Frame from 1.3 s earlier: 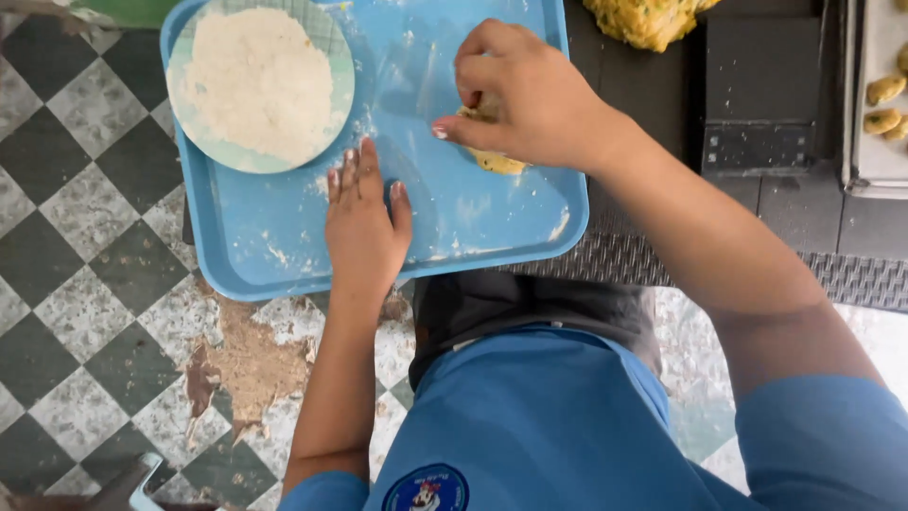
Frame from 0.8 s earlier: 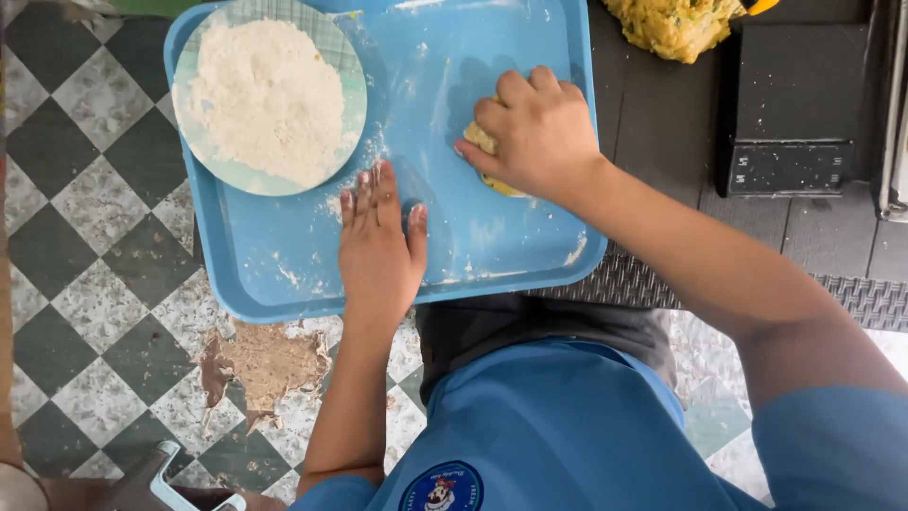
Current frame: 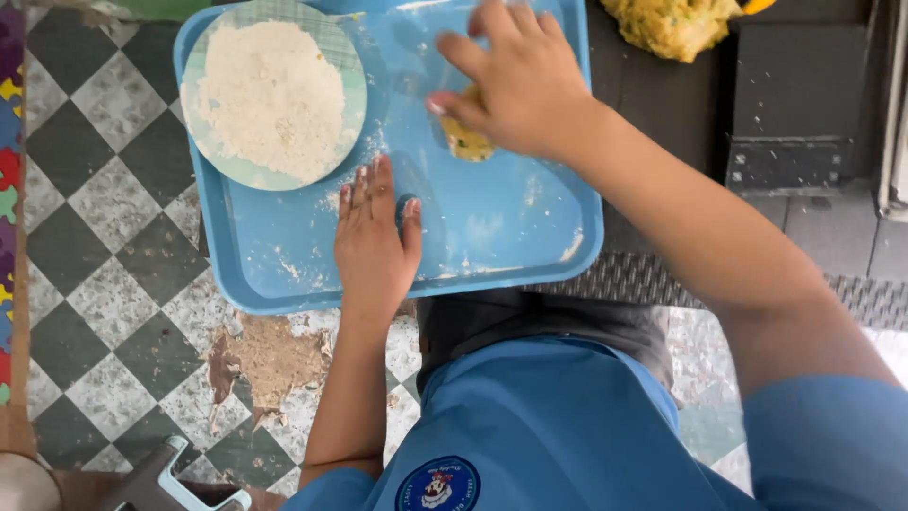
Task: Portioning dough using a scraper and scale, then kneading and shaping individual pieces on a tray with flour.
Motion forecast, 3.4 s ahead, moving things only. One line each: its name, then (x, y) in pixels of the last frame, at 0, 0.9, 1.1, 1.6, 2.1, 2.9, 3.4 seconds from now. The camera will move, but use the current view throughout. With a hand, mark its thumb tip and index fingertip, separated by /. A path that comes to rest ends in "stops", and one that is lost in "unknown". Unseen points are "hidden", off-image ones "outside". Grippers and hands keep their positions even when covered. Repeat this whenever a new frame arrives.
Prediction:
small yellow dough piece: (471, 125) hidden hidden hidden outside outside (539, 119)
blue plastic tray: (392, 145) outside outside outside outside outside outside
pale green plate of flour: (274, 94) outside outside outside outside outside outside
left hand: (411, 206)/(383, 163) (337, 39)/outside (343, 5)/outside outside outside outside outside

